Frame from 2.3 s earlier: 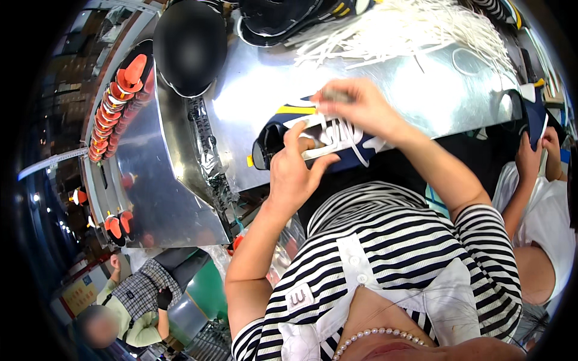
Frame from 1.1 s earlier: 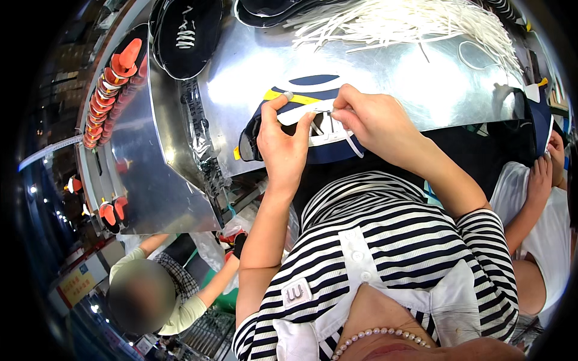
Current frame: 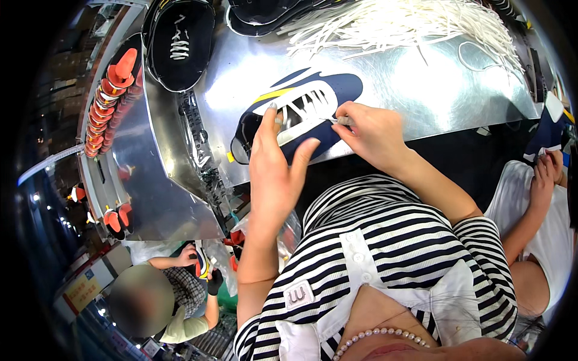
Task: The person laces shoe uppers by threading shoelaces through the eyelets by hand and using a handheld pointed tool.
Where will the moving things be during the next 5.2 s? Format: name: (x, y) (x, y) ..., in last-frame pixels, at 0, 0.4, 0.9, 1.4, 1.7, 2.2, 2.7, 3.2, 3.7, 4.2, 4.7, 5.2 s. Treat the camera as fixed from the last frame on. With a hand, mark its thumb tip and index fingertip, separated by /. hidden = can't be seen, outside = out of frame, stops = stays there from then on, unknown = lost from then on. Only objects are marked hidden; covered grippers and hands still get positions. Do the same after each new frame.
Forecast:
navy and white shoe upper with yellow stripe: (298, 113) (295, 96) (304, 73) (306, 100) (299, 99) (303, 96) (304, 107) (304, 118) (310, 117) (298, 125) stops
white shoelace: (309, 105) (308, 89) (333, 114) (334, 97) (322, 94) (327, 84) (325, 98) (313, 127) (335, 106) (324, 121) (321, 122) (317, 135)
pointed lacing tool: (341, 121) (354, 177) (351, 138) (367, 120) (344, 82) (360, 111) (339, 112) (360, 71) (388, 13) (326, 90) (332, 108) (330, 115)
left hand: (311, 136)/(275, 108) (301, 118)/(297, 107) (301, 124)/(302, 108) (314, 111)/(311, 97) (319, 113)/(310, 100) (325, 109)/(311, 104) (330, 122)/(319, 116) (316, 137)/(318, 134) (327, 138)/(313, 121) (311, 111)/(285, 100) (308, 116)/(286, 100) (298, 126)/(283, 107)
right hand: (336, 128)/(343, 119) (352, 174)/(351, 167) (365, 123)/(323, 162) (346, 136)/(341, 129) (321, 88)/(325, 84) (348, 111)/(352, 103) (335, 115)/(341, 116) (336, 127)/(332, 115) (343, 54)/(335, 50) (309, 102)/(306, 94) (331, 110)/(335, 108) (324, 116)/(321, 103)

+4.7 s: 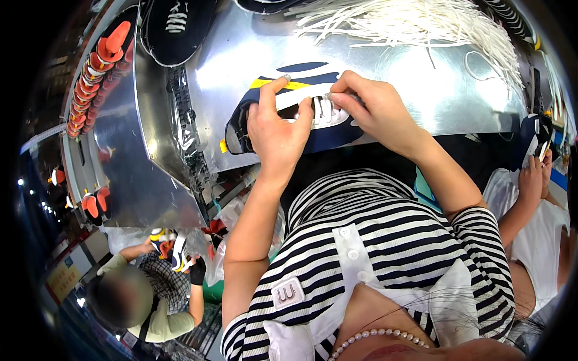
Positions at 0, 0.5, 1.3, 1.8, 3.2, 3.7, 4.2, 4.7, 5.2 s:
navy and white shoe upper with yellow stripe: (300, 108) (295, 109) (304, 114) (314, 98) (310, 95) (313, 110) (322, 120) (209, 61) (179, 23)
white shoelace: (323, 109) (313, 123) (320, 122) (327, 99) (323, 90) (341, 106) (346, 119) (245, 54) (175, 26)
pointed lacing tool: (336, 96) (333, 103) (329, 115) (352, 136) hidden (345, 60) (351, 96) (376, 72) (374, 47)
left hand: (308, 102)/(286, 83) (296, 111)/(282, 90) (317, 108)/(298, 82) (303, 95)/(281, 71) (320, 123)/(316, 110) (320, 144)/(308, 130) (305, 174)/(295, 159) (239, 64)/(226, 52) outside
right hand: (336, 98)/(339, 97) (327, 103)/(324, 90) (329, 111)/(320, 104) (340, 138)/(333, 129) (326, 113)/(333, 110) (332, 69)/(335, 58) (342, 106)/(345, 98) (360, 73)/(360, 71) (375, 52)/(367, 27)

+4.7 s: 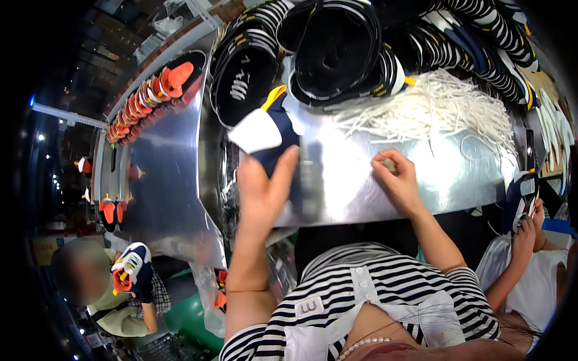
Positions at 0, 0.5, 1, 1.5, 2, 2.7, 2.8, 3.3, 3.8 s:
navy and white shoe upper with yellow stripe: (269, 140) (242, 91) (238, 87) stops
white shoelace: (291, 137) (237, 92) stops
pointed lacing tool: (387, 164) (388, 141) (385, 139) (380, 137) (378, 138) (537, 192) (554, 220) (396, 179) (385, 175)
short stack of nested shoe uppers: (334, 52) (334, 52) (302, 42) (307, 25) (307, 25) (307, 25) (307, 25) (307, 25) hidden
stack of nested shoe uppers: (387, 74) (387, 74) (387, 74) (365, 78) (352, 61) (346, 96) stops
white shoelace: hidden hidden hidden hidden (370, 140) (471, 206) (452, 250) (384, 205) (372, 195)
navy and white shoe upper with yellow stripe: hidden hidden hidden hidden hidden (307, 99) (281, 129) (355, 169) (336, 175)
left hand: (292, 150)/(283, 138) (285, 73)/(270, 64) (286, 9)/outside (341, 67)/(355, 45) (331, 58)/(336, 29) (262, 115)/(250, 113) (243, 141)/(230, 135) (338, 166)/(331, 152) (343, 157)/(350, 168)
right hand: (374, 165)/(374, 163) (389, 145)/(384, 123) (386, 141)/(383, 127) (379, 140)/(378, 133) (378, 141)/(377, 134) (551, 189)/(544, 169) (554, 220)/(549, 209) (383, 180)/(380, 181) (370, 173)/(365, 176)

